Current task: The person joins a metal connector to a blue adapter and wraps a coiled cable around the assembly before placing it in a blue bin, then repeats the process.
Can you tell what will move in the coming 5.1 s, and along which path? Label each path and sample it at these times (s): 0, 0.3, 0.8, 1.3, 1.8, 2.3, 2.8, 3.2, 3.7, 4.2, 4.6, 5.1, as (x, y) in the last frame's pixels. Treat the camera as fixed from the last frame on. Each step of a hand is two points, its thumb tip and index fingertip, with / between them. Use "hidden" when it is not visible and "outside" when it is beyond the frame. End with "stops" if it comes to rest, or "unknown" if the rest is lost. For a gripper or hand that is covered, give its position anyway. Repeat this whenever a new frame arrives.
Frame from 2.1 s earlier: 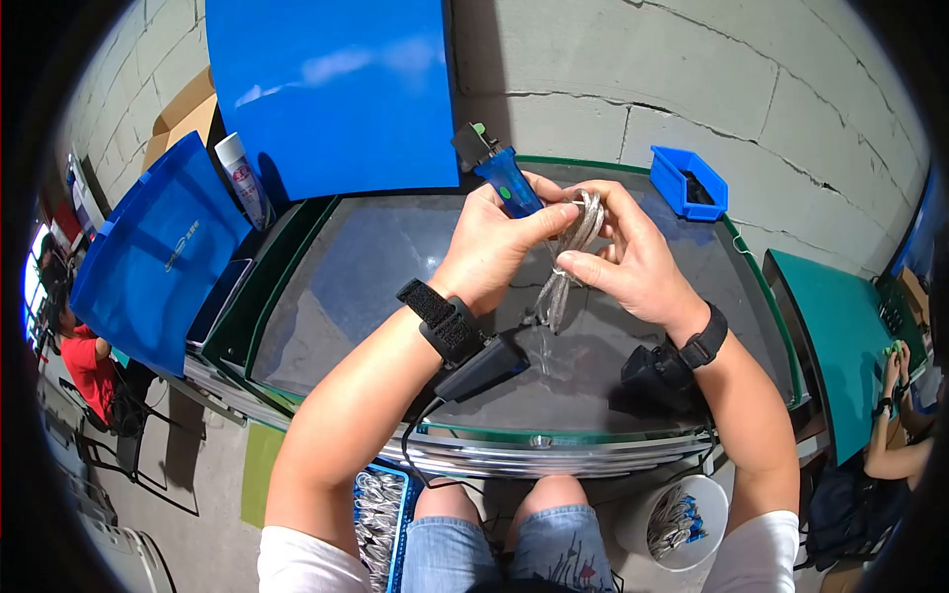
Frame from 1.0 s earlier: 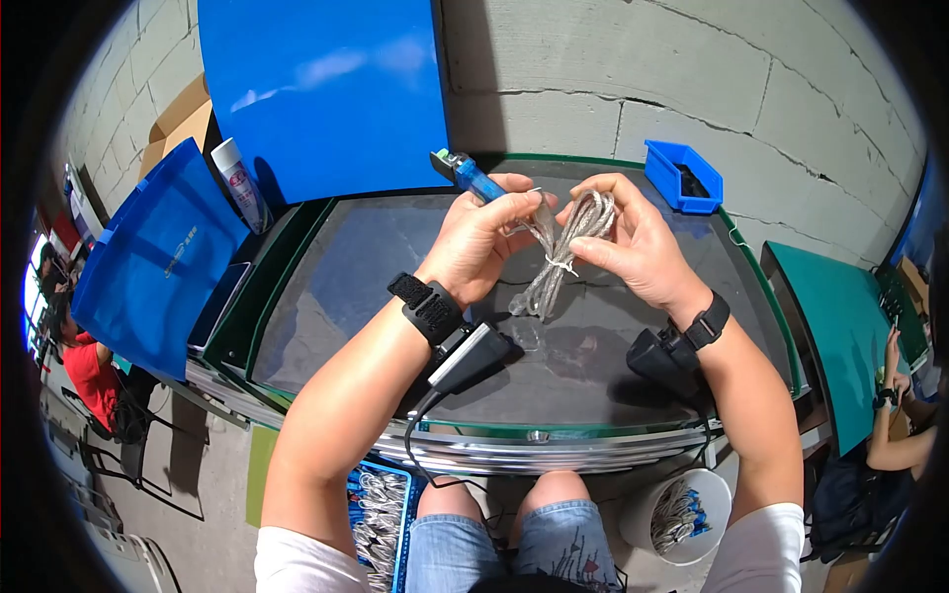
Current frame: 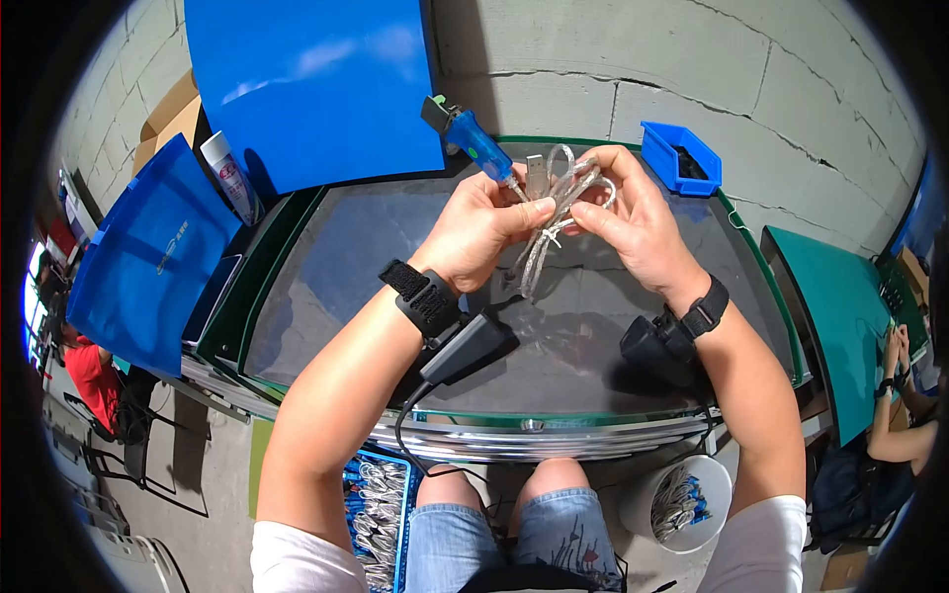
coiled silver cable with blue adapter: (538, 205) (540, 207) (538, 201) (526, 194) (513, 178) (507, 180) (502, 175) (507, 177) (508, 181) (510, 176) (507, 176) (493, 164)
left hand: (553, 200)/(548, 187) (554, 207)/(547, 186) (564, 215)/(557, 185) (539, 184)/(544, 174) (539, 188)/(535, 184) (548, 198)/(542, 193) (535, 180)/(538, 189) (540, 197)/(543, 198) (531, 208)/(538, 194) (538, 195)/(541, 187) (539, 198)/(543, 188) (530, 181)/(538, 175)
right hand: (578, 205)/(577, 168) (578, 194)/(572, 162) (581, 187)/(584, 166) (591, 184)/(592, 161) (577, 199)/(576, 174) (569, 208)/(560, 205) (571, 202)/(562, 200) (565, 223)/(558, 200) (577, 197)/(560, 188) (573, 206)/(561, 187) (570, 213)/(556, 188) (574, 206)/(567, 171)

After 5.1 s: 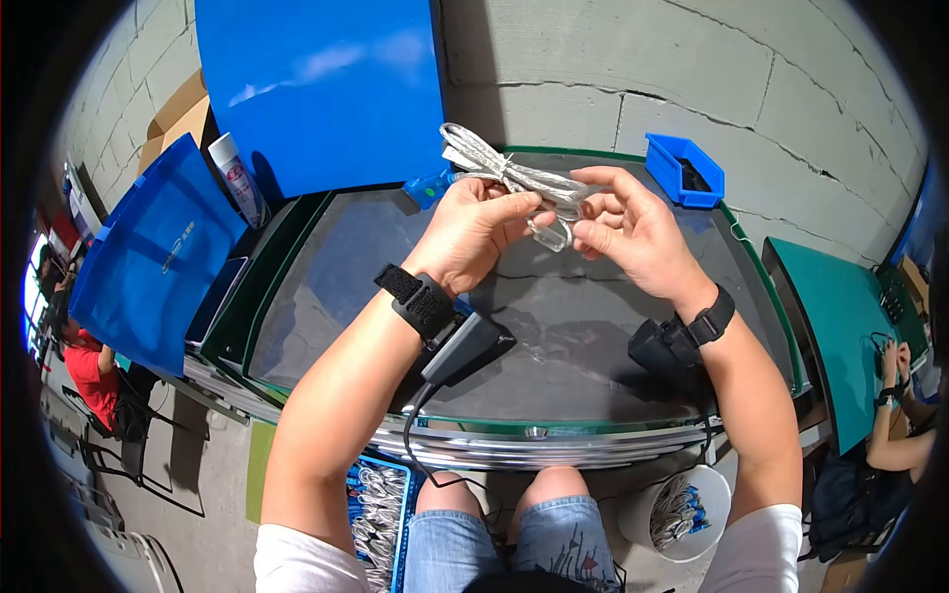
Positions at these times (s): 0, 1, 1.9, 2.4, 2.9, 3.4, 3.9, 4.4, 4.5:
coiled silver cable with blue adapter: (504, 176) (509, 183) (764, 295) (751, 502) (690, 496) hidden hidden hidden hidden
coiled silver cable with blue adapter: hidden hidden hidden hidden hidden hidden (380, 492) (327, 478) (313, 475)
left hand: (540, 193)/(548, 187) (541, 203)/(547, 198) (570, 299)/(563, 292) (459, 439)/(458, 425) (331, 456)/(329, 449) (349, 503)/(343, 499) (387, 493)/(384, 492) (338, 485)/(326, 485) (323, 483)/(312, 480)
right hand: (583, 218)/(576, 185) (593, 220)/(576, 200) (766, 316)/(757, 281) (749, 497)/(749, 495) (692, 493)/(690, 496) (686, 499)/(684, 496) (647, 510)/(643, 506) (584, 495)/(578, 486) (571, 497)/(563, 489)

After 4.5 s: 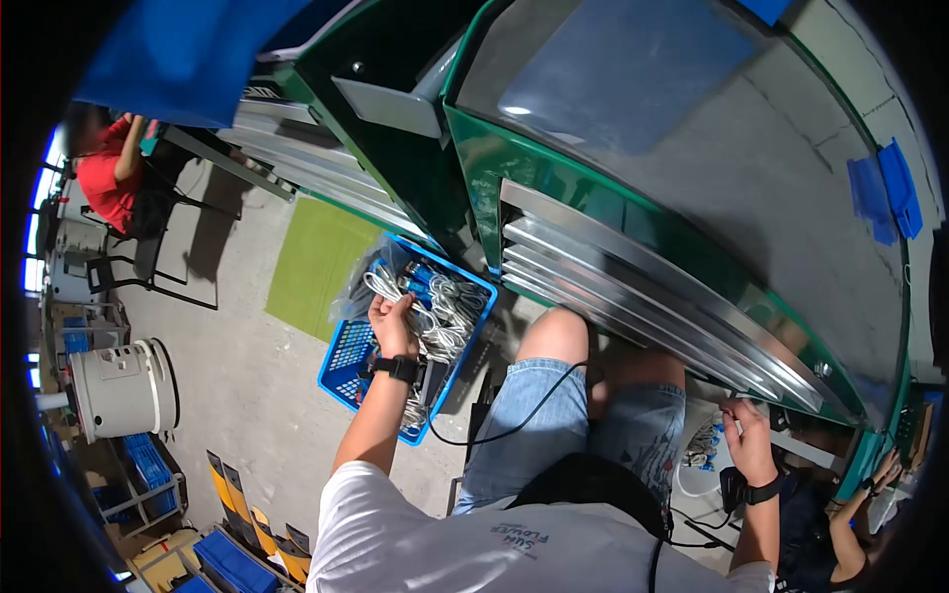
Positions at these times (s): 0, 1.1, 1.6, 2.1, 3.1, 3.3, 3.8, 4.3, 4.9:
coiled silver cable with blue adapter: (393, 283) hidden (917, 226) (921, 238) (925, 259) (926, 256) (933, 252) hidden (923, 238)
metal connector with green terminal block: hidden hidden (898, 178) (915, 191) hidden hidden (926, 235) hidden (908, 186)

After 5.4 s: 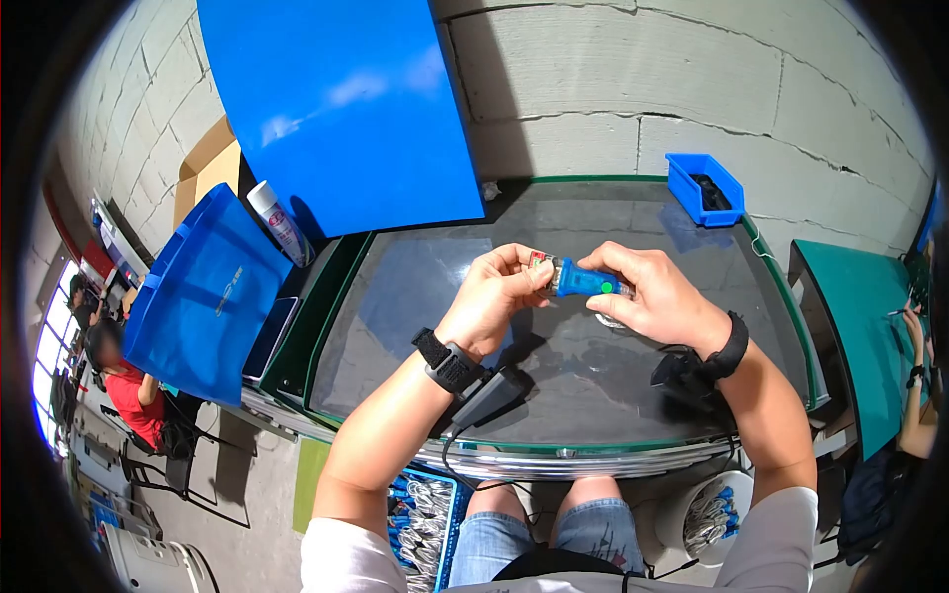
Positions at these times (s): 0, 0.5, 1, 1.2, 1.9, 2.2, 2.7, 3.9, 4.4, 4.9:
metal connector with green terminal block: (543, 271) (543, 270) (560, 293) (558, 296) (559, 292) (562, 293) (550, 281) (550, 281) (547, 264) (510, 246)
left hand: (532, 251)/(534, 258) (529, 260)/(545, 241) (544, 284)/(564, 264) (545, 287)/(565, 266) (547, 284)/(563, 262) (549, 286)/(560, 264) (544, 285)/(541, 258) (550, 288)/(541, 262) (552, 270)/(553, 246) (518, 245)/(530, 228)
right hand: (599, 303)/(596, 273) (610, 296)/(602, 261) (604, 319)/(592, 279) (604, 321)/(593, 282) (603, 322)/(592, 285) (602, 321)/(591, 283) (601, 316)/(588, 278) (597, 309)/(587, 273) (587, 304)/(583, 271) (608, 287)/(610, 244)

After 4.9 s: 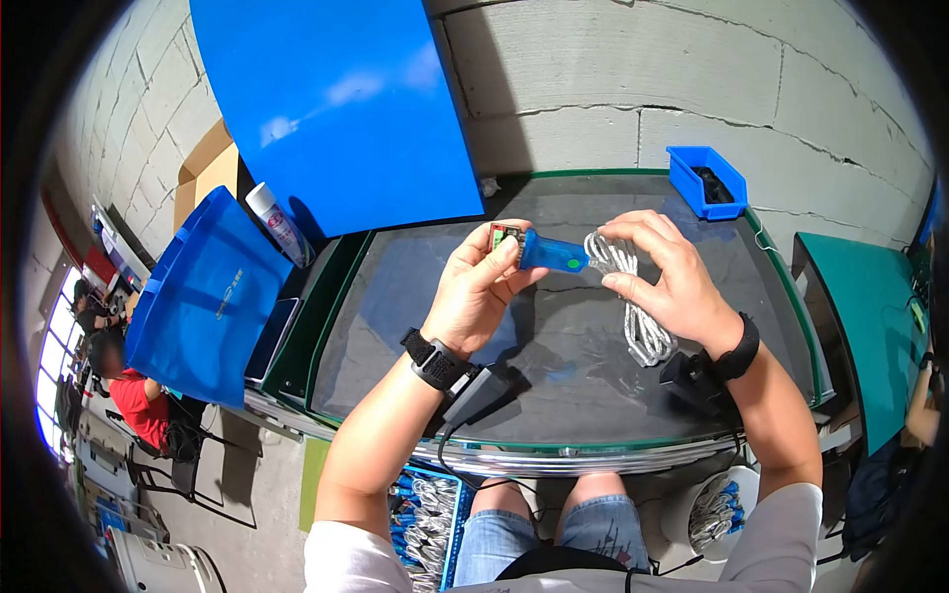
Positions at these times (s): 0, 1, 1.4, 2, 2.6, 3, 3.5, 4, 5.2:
coiled silver cable with blue adapter: (612, 274) (594, 282) (596, 279) (580, 281) (582, 282) (585, 289) (587, 292) (588, 290) (580, 293)
metal connector with green terminal block: (507, 243) (485, 244) (476, 249) (459, 249) (464, 248) (461, 244) (461, 247) (462, 248) (461, 296)
left hand: (515, 242)/(528, 225) (542, 263)/(540, 232) (545, 271)/(547, 229) (568, 277)/(569, 236) (569, 283)/(561, 254) (563, 286)/(555, 260) (568, 292)/(573, 246) (568, 303)/(566, 253) (592, 319)/(600, 270)
right hand: (609, 284)/(609, 240) (586, 295)/(580, 259) (594, 277)/(593, 253) (584, 279)/(579, 246) (581, 286)/(578, 255) (593, 277)/(592, 258) (592, 284)/(595, 261) (594, 285)/(594, 261) (592, 276)/(582, 261)

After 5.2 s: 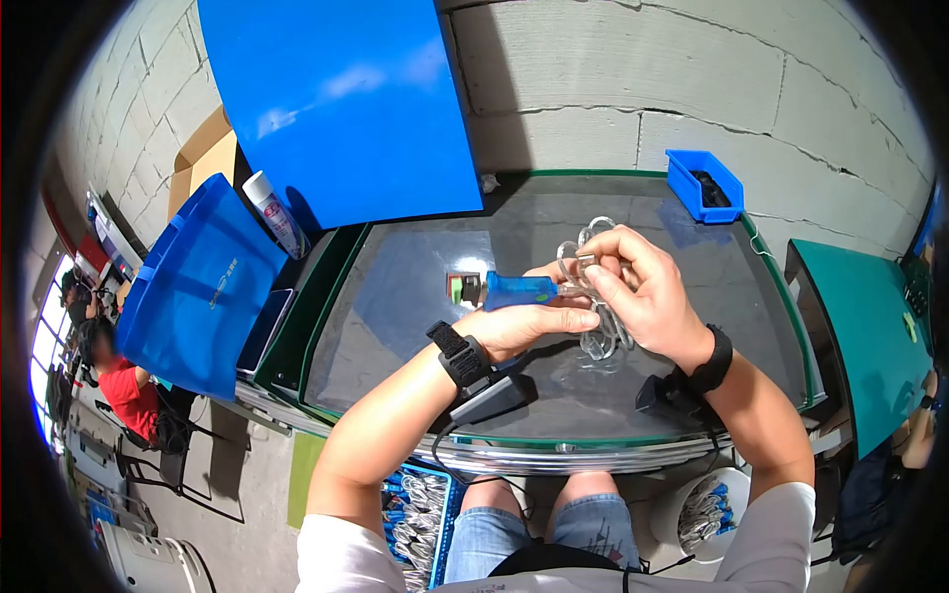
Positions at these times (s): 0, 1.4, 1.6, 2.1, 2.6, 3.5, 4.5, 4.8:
coiled silver cable with blue adapter: (583, 289) (553, 269) (555, 270) (560, 277) (556, 284) (556, 288) (534, 249) (541, 259)
metal connector with green terminal block: (464, 289) (449, 195) (456, 196) (491, 187) (533, 195) (519, 191) (439, 234) (445, 253)
left hand: (594, 315)/(602, 267) (559, 276)/(580, 277) (559, 279)/(580, 279) (575, 298)/(589, 295) (576, 304)/(592, 286) (570, 284)/(585, 277) (556, 276)/(544, 227) (560, 277)/(538, 236)
right hand: (595, 273)/(586, 258) (615, 262)/(606, 261) (615, 259)/(601, 260) (621, 256)/(602, 269) (609, 259)/(596, 219) (608, 269)/(607, 253) (592, 300)/(571, 259) (604, 277)/(577, 263)

